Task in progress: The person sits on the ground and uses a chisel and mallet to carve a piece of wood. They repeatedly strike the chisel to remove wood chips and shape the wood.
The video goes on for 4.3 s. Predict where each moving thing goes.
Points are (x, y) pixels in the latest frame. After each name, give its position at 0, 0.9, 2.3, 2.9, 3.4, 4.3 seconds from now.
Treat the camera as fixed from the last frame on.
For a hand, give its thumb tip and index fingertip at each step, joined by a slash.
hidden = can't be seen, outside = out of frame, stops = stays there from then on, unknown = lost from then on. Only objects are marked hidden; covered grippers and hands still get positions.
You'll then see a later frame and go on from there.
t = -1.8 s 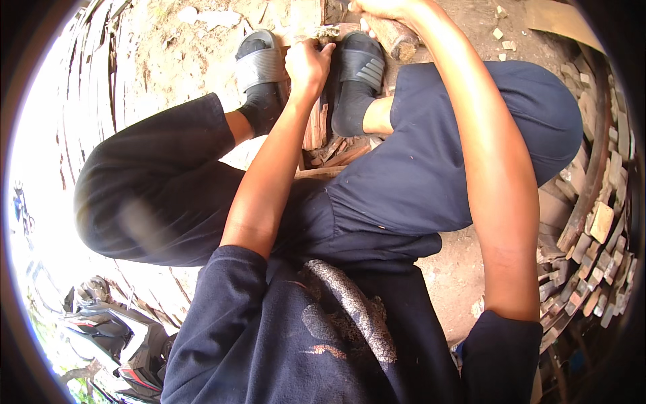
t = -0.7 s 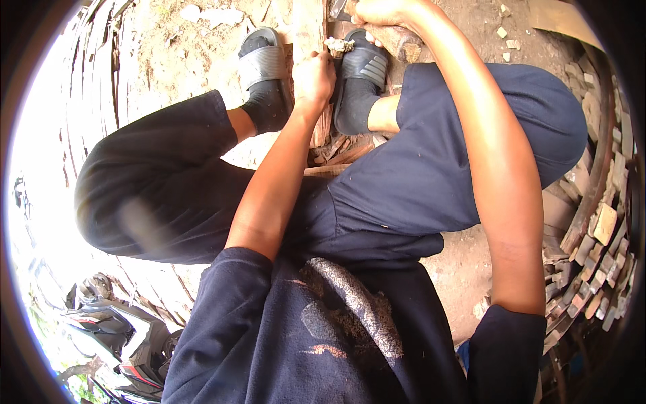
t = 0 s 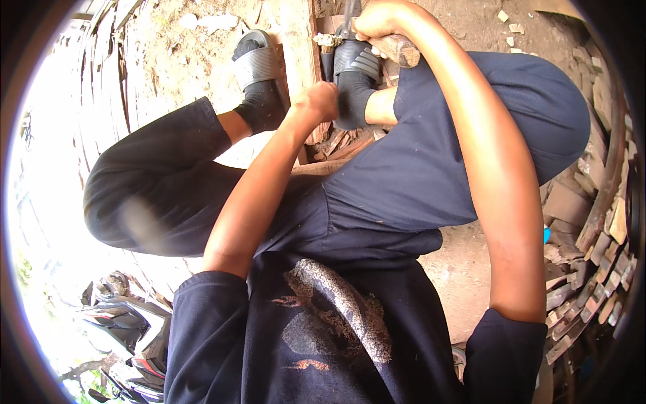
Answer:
metal chisel with frayed handle: (327, 63) (328, 56) (313, 42) (314, 31) (313, 33) (319, 57)
wooden-handled hammer: (382, 35) (426, 52) (435, 53) (432, 51) (422, 46) (367, 47)
left hand: (329, 110)/(326, 106) (328, 58)/(326, 42) (340, 19)/(335, 27) (341, 7)/(329, 22) (333, 13)/(328, 15) (337, 39)/(329, 27)
right hand: (360, 38)/(368, 42) (415, 49)/(414, 48) (425, 50)/(427, 50) (425, 57)/(427, 57) (400, 41)/(404, 46) (323, 46)/(329, 7)

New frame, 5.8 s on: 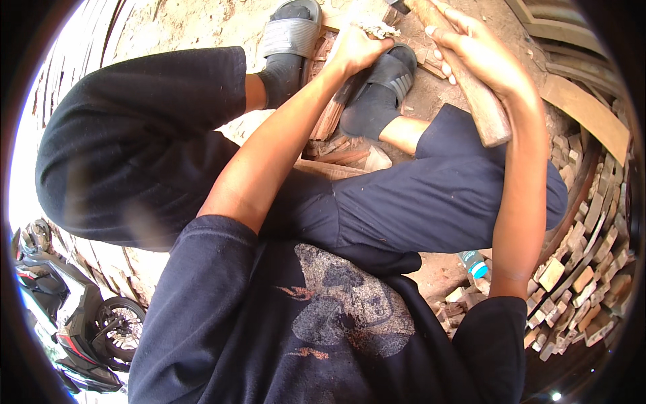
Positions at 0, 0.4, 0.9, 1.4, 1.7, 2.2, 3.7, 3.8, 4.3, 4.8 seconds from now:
metal chisel with frayed handle: (365, 55) (363, 56) (358, 65) (341, 65) (347, 68) (351, 68) (352, 75) stops
wooden-handled hammer: (454, 56) (456, 62) (452, 76) (441, 100) (443, 96) (448, 87) (426, 90) (439, 83) (440, 89) (444, 92)
left hand: (388, 43)/(384, 34) (383, 47)/(381, 37) (381, 62)/(379, 56) (367, 57)/(364, 50) (372, 57)/(370, 53) (373, 57)/(371, 48) (376, 61)/(372, 48) (376, 63)/(371, 51) (372, 67)/(370, 58) (373, 69)/(371, 60)
right hand: (424, 38)/(423, 12) (431, 44)/(430, 16) (427, 57)/(427, 27) (424, 88)/(422, 53) (414, 76)/(415, 32) (420, 74)/(421, 36) (402, 72)/(399, 40) (412, 62)/(408, 31) stops

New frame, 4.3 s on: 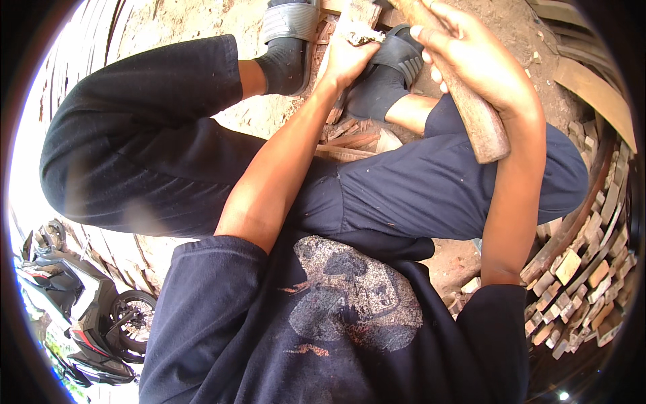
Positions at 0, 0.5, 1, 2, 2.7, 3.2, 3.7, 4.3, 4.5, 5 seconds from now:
metal chisel with frayed handle: (355, 57) (355, 56) (351, 54) (351, 62) (349, 67) (348, 74) (359, 57) (371, 75) (368, 72) (360, 73)
wooden-handled hammer: (446, 61) (450, 64) (437, 55) (454, 61) (411, 78) (413, 84) (463, 73) (450, 91) (450, 96) (425, 95)
left hand: (376, 46)/(374, 38) (378, 48)/(375, 39) (374, 49)/(370, 36) (373, 52)/(368, 42) (374, 56)/(366, 33) (374, 62)/(372, 45) (381, 52)/(380, 50) (394, 74)/(390, 66) (393, 71)/(390, 63) (384, 67)/(382, 59)
right hand: (409, 35)/(407, 3) (413, 35)/outside (402, 32)/outside (430, 21)/(411, 12) (390, 58)/(383, 32) (390, 69)/(380, 43) (442, 45)/(420, 17) (445, 61)/(432, 32) (434, 70)/(427, 43) (414, 68)/(410, 44)

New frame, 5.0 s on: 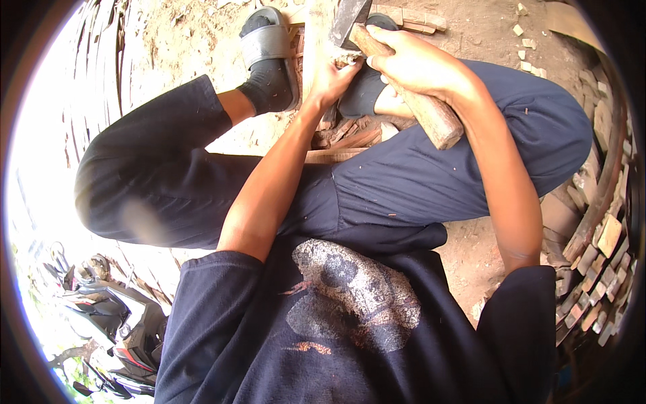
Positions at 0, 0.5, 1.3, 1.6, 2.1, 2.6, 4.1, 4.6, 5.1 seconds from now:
metal chisel with frayed handle: (342, 73) (344, 71) (344, 68) (342, 71) (306, 51) (301, 46) outside stops
wooden-handled hammer: (398, 75) (397, 72) (400, 64) (398, 68) (422, 35) (437, 45) (452, 3) hidden hidden
left hand: (363, 61)/(360, 54) (360, 59)/(358, 54) (361, 66)/(359, 59) (363, 68)/(361, 58) (317, 20)/(312, 26) (319, 35)/(305, 40) outside outside outside
right hand: (374, 51)/(369, 30) (368, 53)/(364, 45) (370, 48)/(368, 32) (367, 53)/(360, 39) (403, 15)/(399, 23) (425, 29)/(422, 35) (437, 1)/(445, 6) unknown

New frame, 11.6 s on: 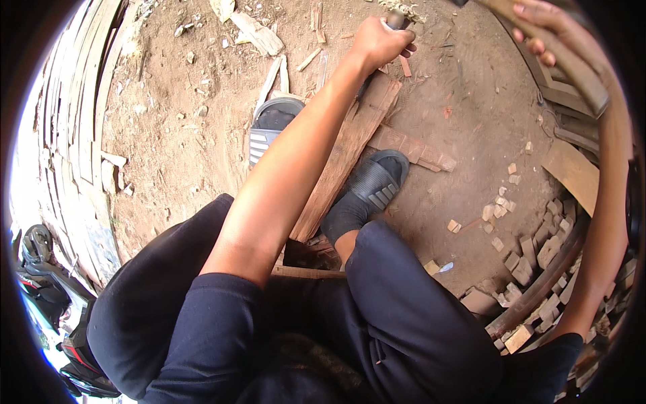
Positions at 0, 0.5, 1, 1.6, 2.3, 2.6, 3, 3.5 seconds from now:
metal chisel with frayed handle: (385, 46) (381, 45) (370, 61) stops
wooden-handled hammer: (535, 36) (496, 35) (569, 30) (465, 148) (451, 185) (446, 196) (442, 202) (442, 202)
left hand: (414, 36)/(410, 44) (408, 41)/(399, 50) (403, 46)/(374, 36) (352, 33)/(329, 34) (255, 173)/(257, 188) (292, 205)/(280, 221) (281, 223)/(279, 206) (335, 72)/(306, 60)
right hand: (519, 12)/(500, 9) (496, 29)/(474, 9) unknown

